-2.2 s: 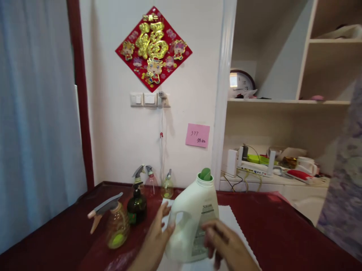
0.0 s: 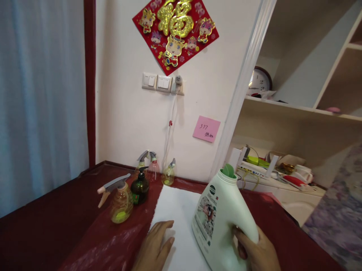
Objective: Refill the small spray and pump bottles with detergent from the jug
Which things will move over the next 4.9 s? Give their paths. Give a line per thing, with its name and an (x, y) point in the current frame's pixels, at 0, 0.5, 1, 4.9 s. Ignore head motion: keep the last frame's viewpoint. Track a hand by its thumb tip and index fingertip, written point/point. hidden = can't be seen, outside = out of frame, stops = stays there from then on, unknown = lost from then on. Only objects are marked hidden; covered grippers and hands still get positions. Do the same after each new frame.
pale green detergent jug: (222, 222) (206, 212) (202, 214) (200, 207)
gray and pink trigger spray head: (115, 184) (115, 184) (115, 184) outside
right hand: (234, 227)/(241, 238) (217, 212)/(220, 215) (213, 213)/(217, 218) outside/(258, 256)

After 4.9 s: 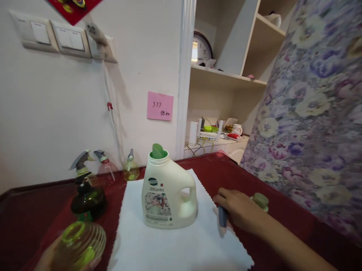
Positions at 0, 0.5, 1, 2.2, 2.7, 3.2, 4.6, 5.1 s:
pale green detergent jug: (167, 193) (167, 193) (166, 195) (191, 188) (190, 188) (190, 186) stops
yellow ribbed spray bottle: hidden hidden (80, 238) hidden (134, 235) stops
right hand: (230, 209)/(218, 206) (218, 207)/(202, 191) (178, 184)/(180, 172) (186, 199)/(185, 178) (184, 202)/(182, 180) (183, 200)/(182, 180) (179, 200)/(179, 179) (178, 202)/(178, 179)

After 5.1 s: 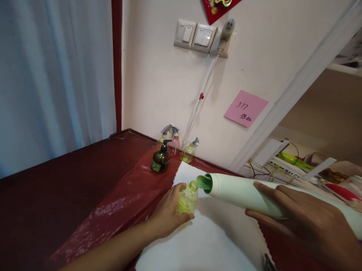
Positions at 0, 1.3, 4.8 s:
pale green detergent jug: (263, 200) (267, 198) (274, 199)
right hand: (259, 210)/(259, 187) (264, 208)/(264, 186) (272, 213)/(271, 186)

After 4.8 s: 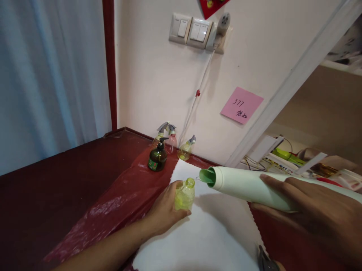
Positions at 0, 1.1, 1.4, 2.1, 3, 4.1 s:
pale green detergent jug: (269, 193) (269, 193) (267, 193) (243, 182) (225, 180) (225, 180)
left hand: (188, 212)/(183, 184) (188, 212)/(183, 184) (188, 212)/(183, 184) (189, 209)/(182, 183) (189, 201)/(181, 179) (188, 207)/(182, 181)
right hand: (267, 207)/(266, 181) (264, 204)/(266, 180) (262, 205)/(264, 182) (257, 178)/(265, 172) (271, 207)/(266, 197) unknown

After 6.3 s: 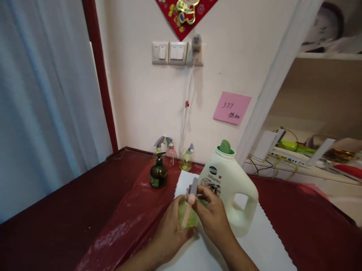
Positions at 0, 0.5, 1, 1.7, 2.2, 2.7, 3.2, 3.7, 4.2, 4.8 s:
yellow ribbed spray bottle: hidden (187, 215) (188, 220) (195, 216) stops
gray and pink trigger spray head: (192, 195) (193, 192) (191, 195) (194, 185) (197, 187) (195, 186) stops

